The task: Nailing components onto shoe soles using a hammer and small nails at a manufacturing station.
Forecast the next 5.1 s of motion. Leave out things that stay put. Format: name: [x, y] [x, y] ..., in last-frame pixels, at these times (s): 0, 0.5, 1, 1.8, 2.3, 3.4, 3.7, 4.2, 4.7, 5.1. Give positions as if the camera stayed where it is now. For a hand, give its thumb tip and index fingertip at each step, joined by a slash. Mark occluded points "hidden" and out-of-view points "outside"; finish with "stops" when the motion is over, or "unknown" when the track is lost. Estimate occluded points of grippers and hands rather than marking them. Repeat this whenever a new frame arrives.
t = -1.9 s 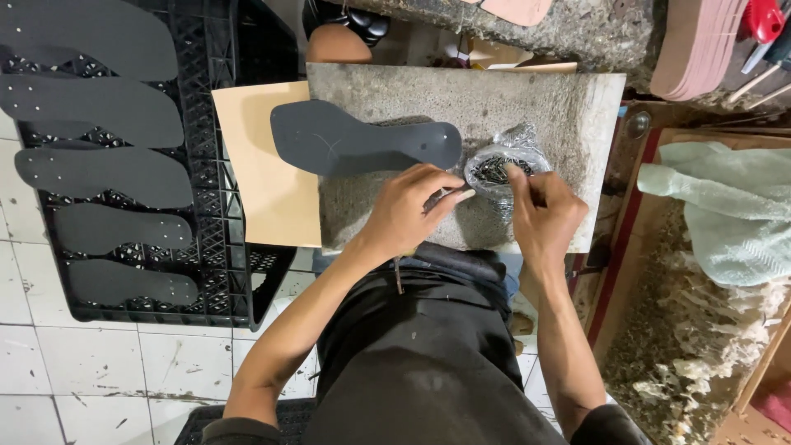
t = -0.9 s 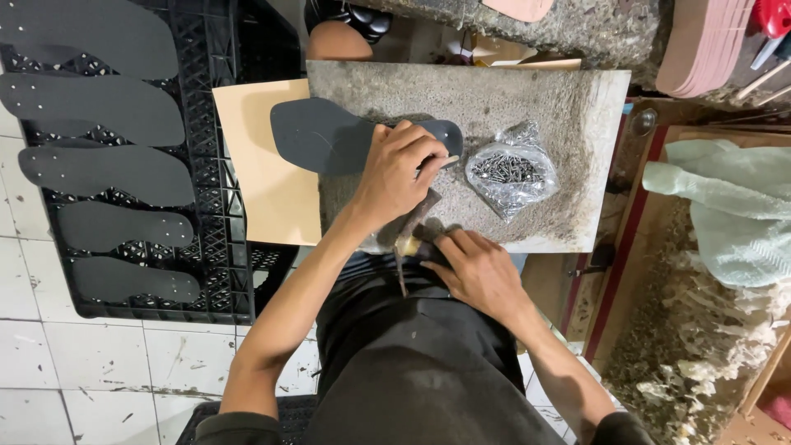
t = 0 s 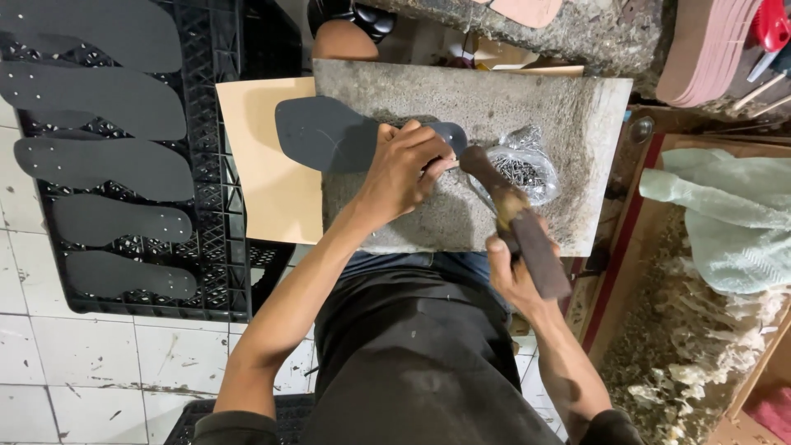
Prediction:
black shoe sole with heel: [365, 140] [362, 142] [361, 137] [355, 135] [355, 143] [345, 132] [350, 134] [380, 141] stops
cobbler's hammer: [514, 220] [504, 215] [501, 213] [572, 277] [480, 186] [416, 247] stops
small metal nail: hidden hidden hidden hidden hidden hidden hidden [465, 177] [426, 154] [422, 143]
left hand: [449, 156]/[448, 163] [450, 157]/[444, 166] [446, 161]/[444, 167] [421, 175]/[424, 124] [419, 177]/[423, 125] [407, 153]/[420, 143] [406, 155]/[422, 143] [463, 207]/[464, 181] [422, 158]/[424, 152] [416, 147]/[416, 142]
right hand: [492, 239]/[506, 223] [484, 238]/[496, 225] [478, 235]/[491, 217] [520, 268]/[524, 243] [465, 217]/[473, 197] [445, 187]/[443, 178] [456, 194]/[446, 178] [469, 180]/[469, 180] [462, 159]/[469, 141] [472, 148]/[477, 124]

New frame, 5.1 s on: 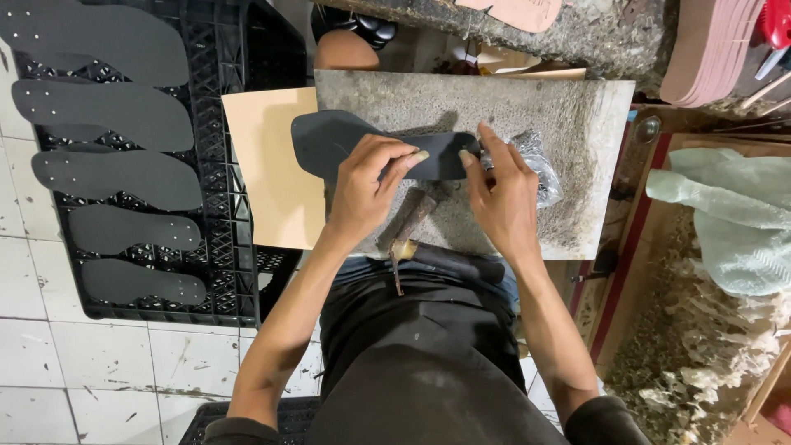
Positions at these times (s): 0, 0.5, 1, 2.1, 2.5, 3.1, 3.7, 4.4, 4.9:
black shoe sole with heel: [383, 148] [378, 157] [382, 148] [373, 153] [367, 154] [367, 150] [370, 157] [365, 158] [371, 151]
cobbler's hammer: [420, 252] [420, 252] [420, 252] [500, 202] [489, 191] [476, 187] [481, 214] [429, 209] [438, 249]
small metal nail: [421, 151] [408, 161] [439, 138] [444, 149] [435, 148] hidden hidden hidden hidden
left hand: [416, 154]/[416, 149] [401, 164]/[403, 161] [434, 142]/[433, 150] [436, 145]/[439, 150] [434, 148]/[433, 155] [431, 148]/[429, 157] [414, 186]/[413, 142] [411, 187]/[411, 139] [415, 179]/[413, 132]
right hand: [472, 155]/[477, 131] [468, 168]/[470, 156] [431, 263]/[441, 238] [484, 233]/[493, 211] [482, 228]/[486, 191] [469, 225]/[473, 194] [495, 238]/[506, 224] [445, 223]/[452, 185] [457, 268]/[474, 240]

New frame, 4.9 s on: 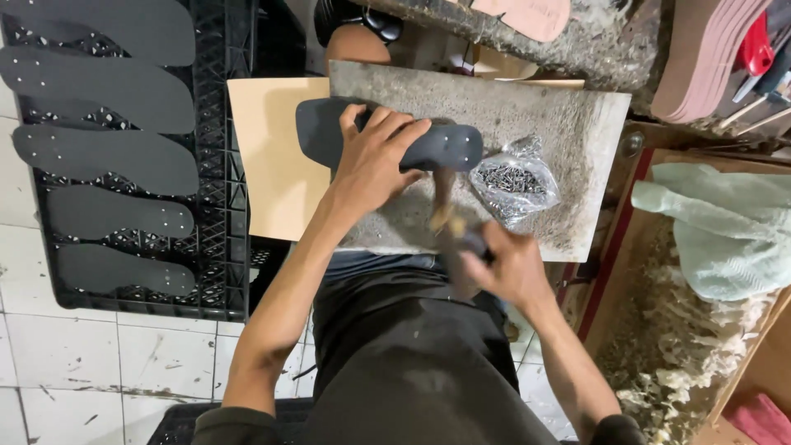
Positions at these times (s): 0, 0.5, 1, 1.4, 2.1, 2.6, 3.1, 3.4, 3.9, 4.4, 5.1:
black shoe sole with heel: [387, 138] [395, 127] [402, 127] [402, 127] [401, 122] [396, 122] [392, 122] [390, 124] [389, 130] [384, 133] [391, 127]
cobbler's hammer: [459, 235] [448, 242] [448, 242] [448, 242] [442, 237] [514, 198] [517, 209] [512, 200] [485, 190] [521, 217] [504, 203]
small metal nail: hidden hidden [525, 181] [470, 197] [461, 149] [458, 148] [454, 149] [456, 150] [452, 150] stops
left hand: [425, 170]/[428, 124] [433, 159]/[449, 137] [474, 184]/[474, 172] [471, 199]/[475, 189] [459, 146]/[455, 151] [452, 146]/[454, 153] [446, 146]/[451, 157] [447, 153]/[451, 153] [428, 166]/[430, 120] stops
right hand: [463, 260]/[479, 234] [499, 181]/[506, 172] [532, 177]/[530, 181] [479, 193]/[477, 200] [447, 258]/[457, 241] [496, 240]/[496, 214] [478, 236]/[491, 214] [489, 229]/[493, 227] [490, 222]/[497, 199] [466, 222]/[475, 198] [476, 218]/[482, 201]

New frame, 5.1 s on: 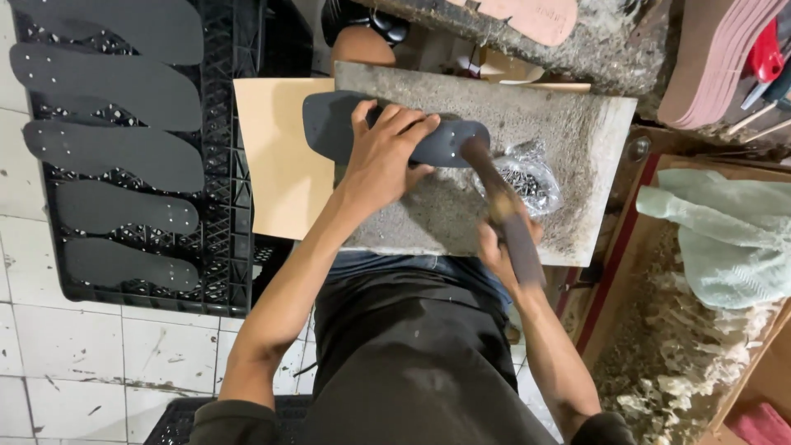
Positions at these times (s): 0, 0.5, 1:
black shoe sole with heel: [394, 133] [425, 113] [420, 136]
cobbler's hammer: [504, 210] [439, 245] [441, 251]
left hand: [424, 171]/[433, 124] [440, 143]/[459, 115] [422, 180]/[429, 141]
right hand: [477, 224]/[483, 208] [444, 263]/[466, 243] [488, 218]/[484, 164]

